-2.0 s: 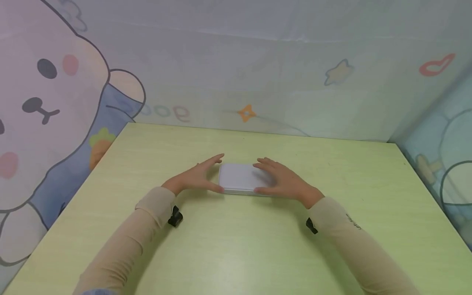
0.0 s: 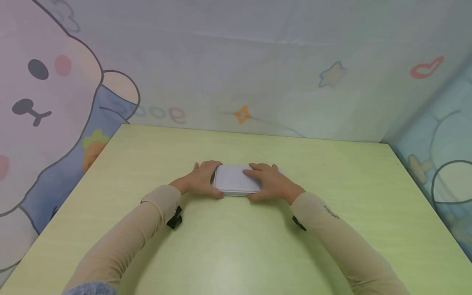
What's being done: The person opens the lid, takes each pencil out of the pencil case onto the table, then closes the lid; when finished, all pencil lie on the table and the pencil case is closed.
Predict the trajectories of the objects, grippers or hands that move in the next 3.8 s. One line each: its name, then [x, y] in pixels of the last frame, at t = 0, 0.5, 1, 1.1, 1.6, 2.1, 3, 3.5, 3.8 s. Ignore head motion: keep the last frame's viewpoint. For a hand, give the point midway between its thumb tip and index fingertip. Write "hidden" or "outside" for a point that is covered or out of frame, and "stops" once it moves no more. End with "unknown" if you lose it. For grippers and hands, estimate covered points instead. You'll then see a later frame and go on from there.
white pencil case lid: [249, 179] [249, 179] [250, 180] [249, 179] [250, 179] [248, 179] [249, 173] [249, 162] [251, 159]
right hand: [244, 181] [244, 181] [247, 183] [247, 184] [247, 185] [248, 182] [249, 176] [252, 163] [255, 156]

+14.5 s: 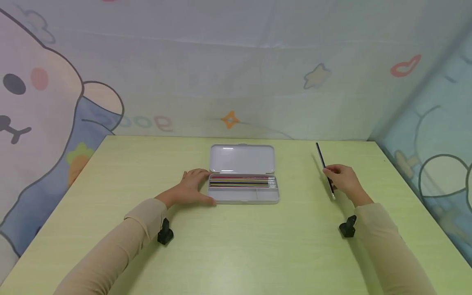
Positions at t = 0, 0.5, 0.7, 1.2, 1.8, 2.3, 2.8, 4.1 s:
black pencil: [325, 170] [315, 180] [312, 181] stops
right hand: [317, 167] [308, 177] [305, 179] [303, 181] [302, 179] [300, 176] [291, 165] [254, 178]

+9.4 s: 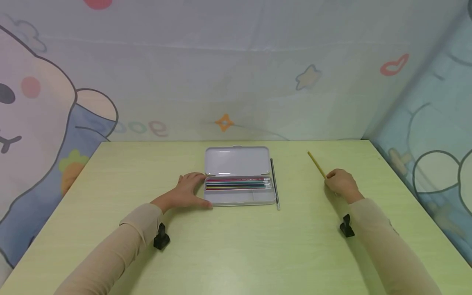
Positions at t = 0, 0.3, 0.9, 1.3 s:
yellow pencil: [324, 175] [315, 178] [298, 185] [296, 185]
right hand: [320, 177] [311, 181] [294, 187] [291, 187]

